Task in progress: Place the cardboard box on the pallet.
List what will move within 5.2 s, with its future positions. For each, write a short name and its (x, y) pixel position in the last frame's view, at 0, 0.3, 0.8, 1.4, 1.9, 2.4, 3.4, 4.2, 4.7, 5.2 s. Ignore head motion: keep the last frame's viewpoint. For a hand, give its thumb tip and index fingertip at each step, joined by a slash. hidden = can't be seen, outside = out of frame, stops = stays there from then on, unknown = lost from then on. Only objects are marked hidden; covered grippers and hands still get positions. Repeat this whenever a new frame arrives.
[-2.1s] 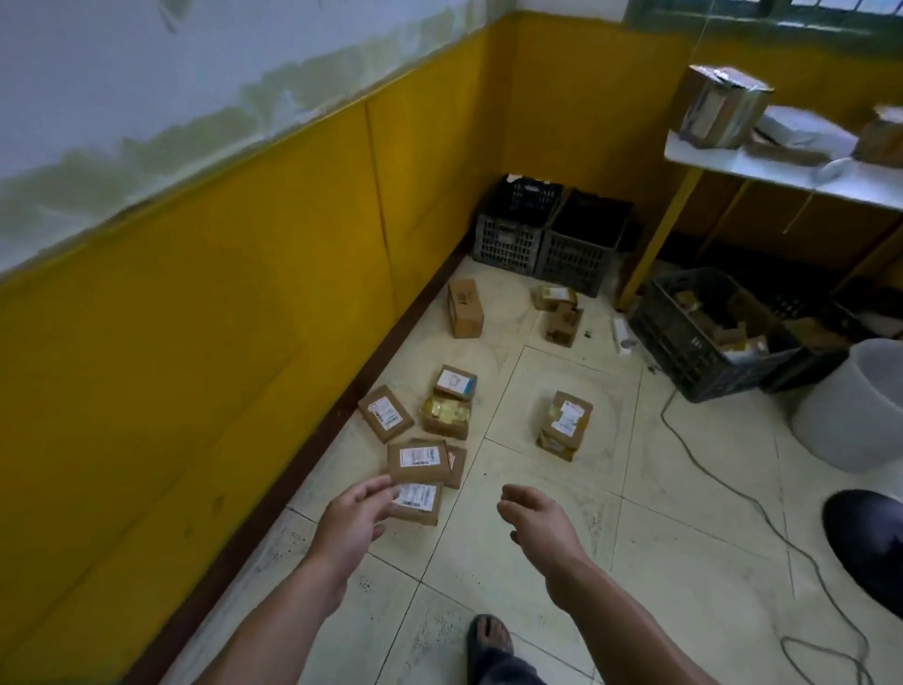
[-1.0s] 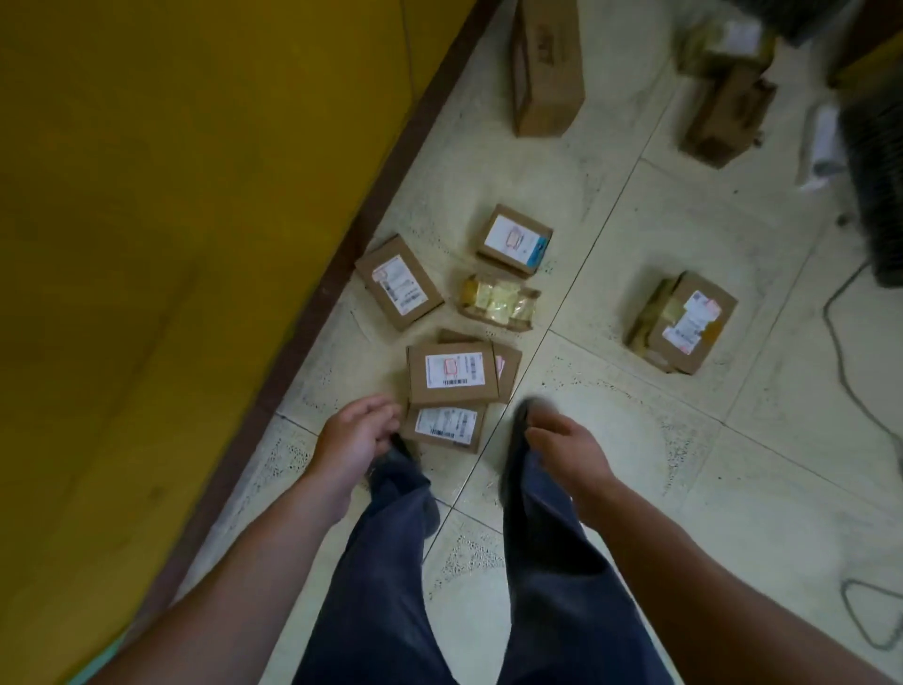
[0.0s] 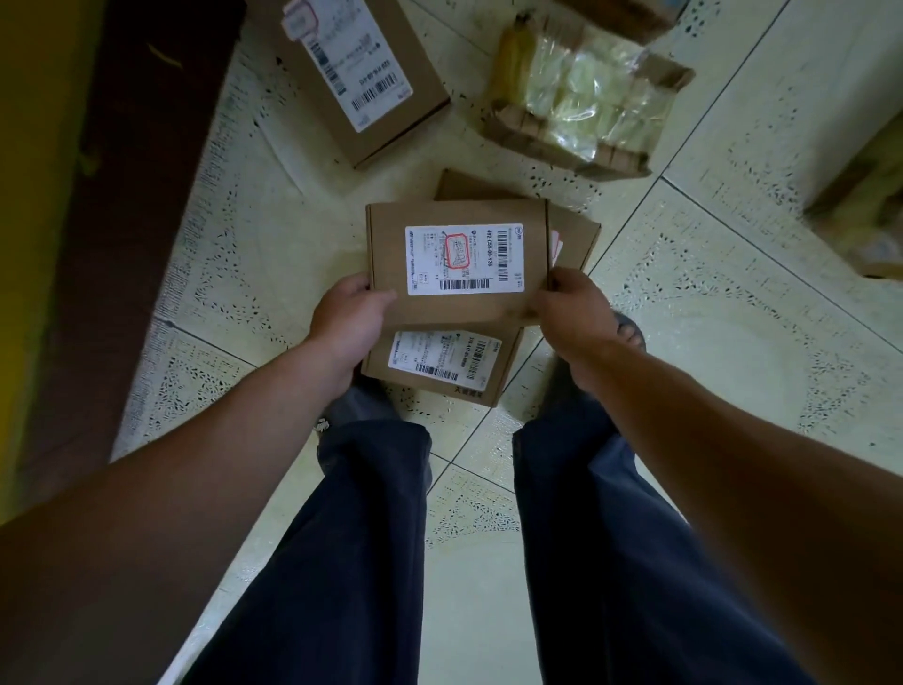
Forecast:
flat cardboard box with red stamp in label center: (459, 263) (478, 279) (562, 317) hidden hidden hidden hidden outside outside outside
left hand: (392, 291)/(407, 281) (393, 312)/(396, 289) (348, 522)/(332, 391) unknown
right hand: (530, 299)/(523, 284) (563, 316)/(559, 297) outside/(891, 381) unknown

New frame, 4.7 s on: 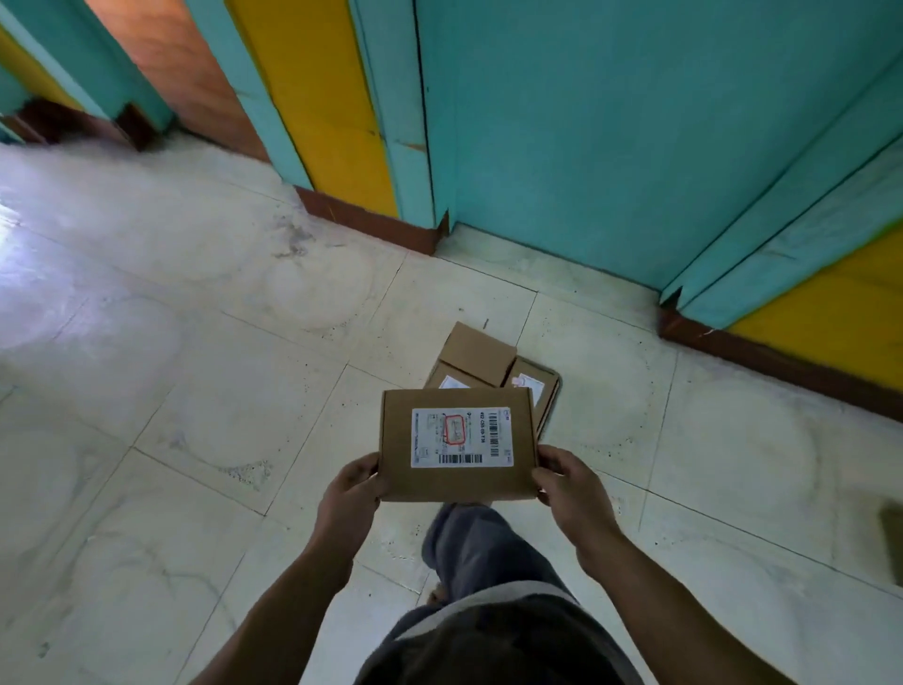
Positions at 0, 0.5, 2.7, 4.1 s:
flat cardboard box with red stamp in label center: (459, 443) (451, 370) (460, 345) hidden
left hand: (383, 469)/(389, 453) (397, 390)/(409, 372) (447, 333)/(455, 330) outside
right hand: (536, 465)/(524, 447) (502, 404)/(499, 393) (483, 379)/(482, 379) outside

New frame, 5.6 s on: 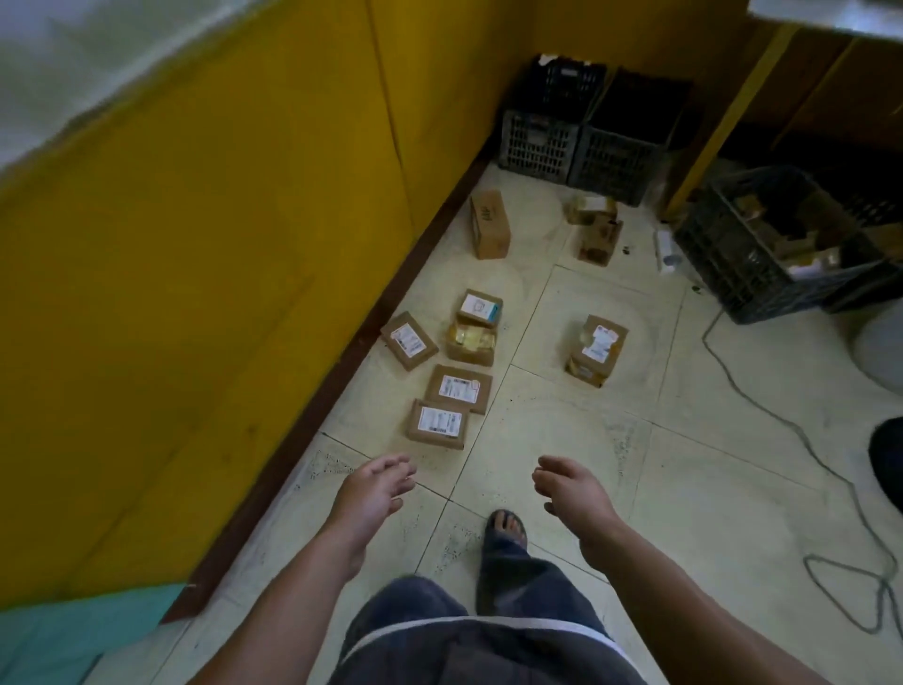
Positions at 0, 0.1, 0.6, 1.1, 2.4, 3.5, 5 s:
flat cardboard box with red stamp on label corner: (460, 388) (460, 388) (460, 388) (460, 388) (459, 385) (496, 362) (556, 522)
left hand: (402, 459)/(412, 450) (393, 434)/(405, 426) (373, 310)/(382, 309) (389, 305)/(396, 307) (432, 383)/(432, 385) (464, 381)/(456, 374) (652, 682)/(588, 678)
right hand: (537, 474)/(538, 457) (528, 440)/(528, 426) (480, 332)/(487, 331) (460, 319)/(463, 320) (480, 397)/(475, 397) (541, 363)/(536, 357) (629, 421)/(609, 421)

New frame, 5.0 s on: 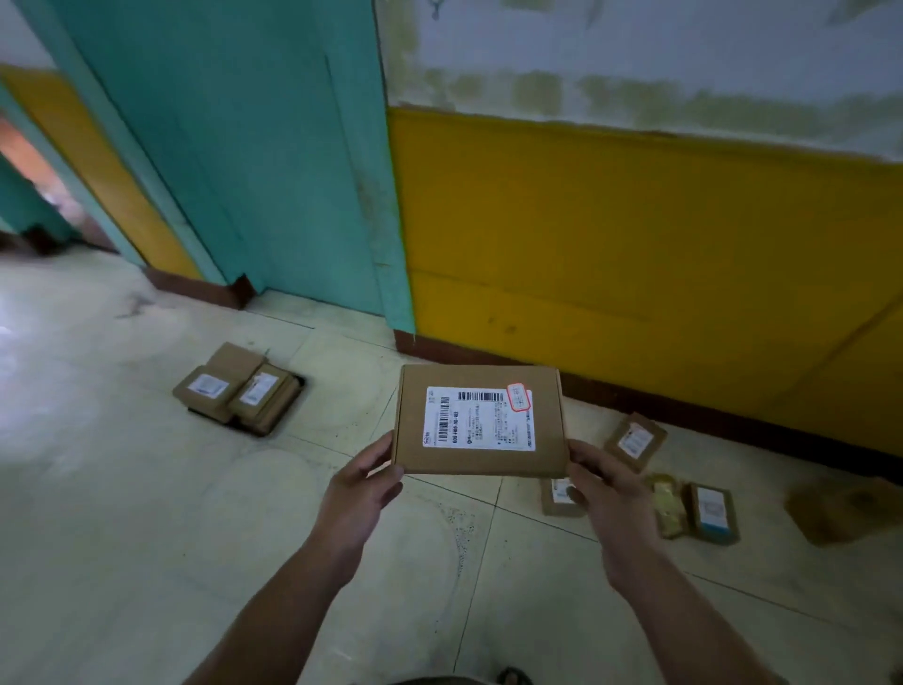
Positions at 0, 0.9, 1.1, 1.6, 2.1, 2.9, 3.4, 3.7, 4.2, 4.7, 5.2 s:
flat cardboard box with red stamp on label corner: (481, 419) (79, 420) (66, 369) (21, 304) outside (64, 263) (141, 300) (184, 324) (209, 341) stops
left hand: (401, 467)/(401, 430) (4, 495)/(14, 464) (3, 441)/(14, 416) outside outside (31, 292)/(47, 287) (119, 322)/(130, 316) (165, 336)/(175, 333) (187, 352)/(196, 348) (192, 356)/(198, 352) (189, 356)/(196, 357)
right hand: (569, 469)/(561, 442) (191, 420)/(185, 403) (168, 371)/(157, 357) (117, 316)/(105, 303) (46, 307)/(48, 298) (100, 289)/(101, 279) (163, 330)/(156, 320) (207, 350)/(209, 341) (230, 374)/(237, 368) (232, 380)/(239, 375) (229, 375)/(227, 371)

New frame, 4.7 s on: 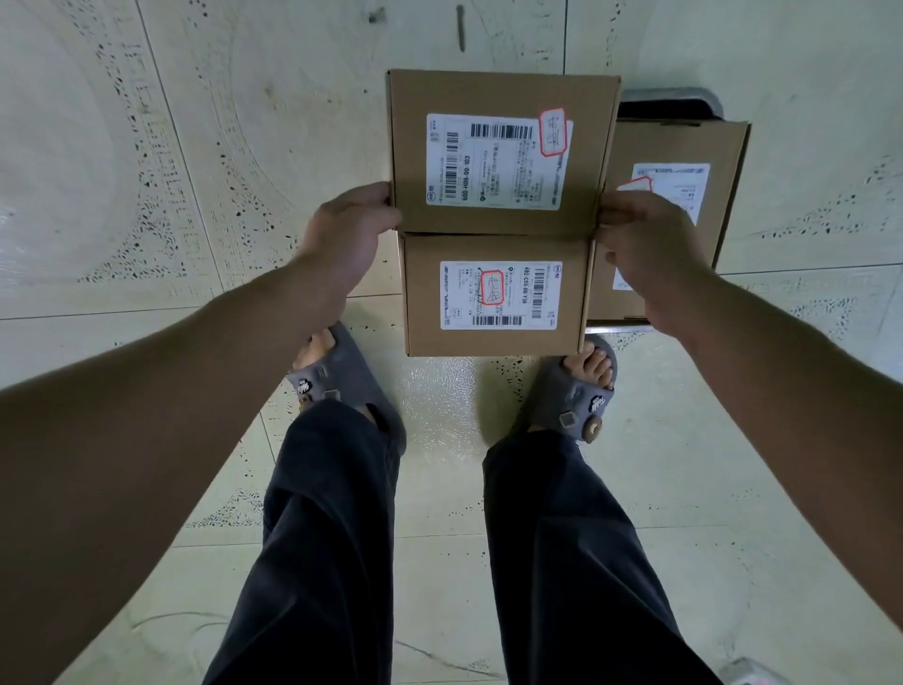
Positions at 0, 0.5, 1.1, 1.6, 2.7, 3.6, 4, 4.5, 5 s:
flat cardboard box with red stamp on label corner: (501, 154) (452, 146) stops
left hand: (399, 217)/(427, 196) (401, 227)/(392, 200) (518, 433)/(577, 424) unknown
right hand: (608, 239)/(585, 199) (617, 239)/(595, 223) (884, 509)/(808, 521) unknown

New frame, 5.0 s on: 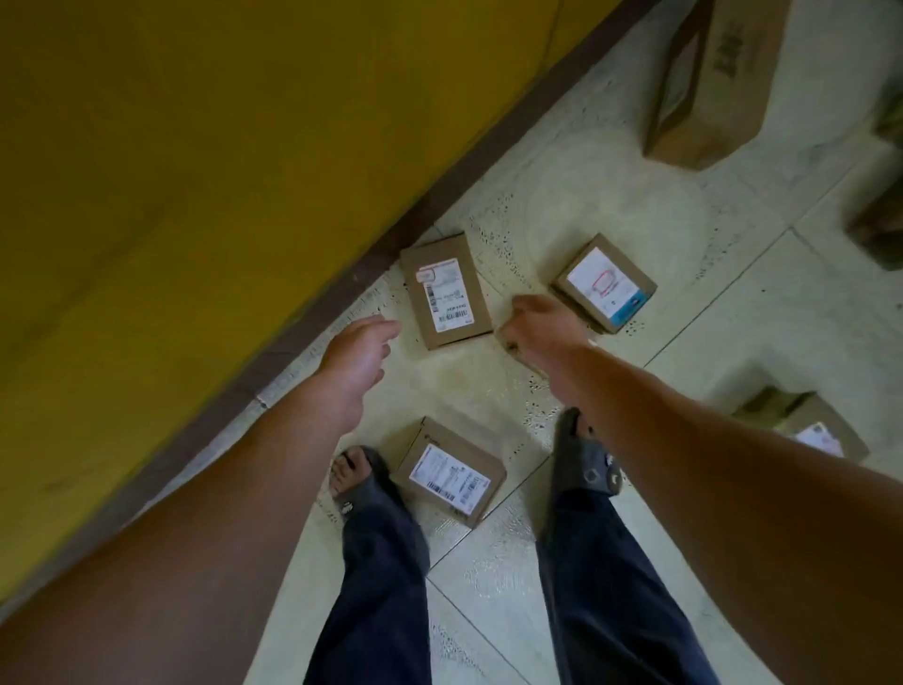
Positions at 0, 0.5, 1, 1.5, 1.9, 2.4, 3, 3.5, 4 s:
flat cardboard box with red stamp overhanging label edge: (446, 291) (441, 288) (443, 295) (471, 350) (495, 411) outside hidden hidden hidden
left hand: (397, 325)/(389, 317) (430, 329)/(417, 328) (434, 336)/(436, 330) (451, 417)/(444, 388) (471, 543)/(457, 490) outside unknown
right hand: (511, 327)/(501, 306) (477, 315)/(481, 303) (474, 329)/(470, 321) (533, 395)/(507, 376) (597, 500)/(560, 459) outside unknown

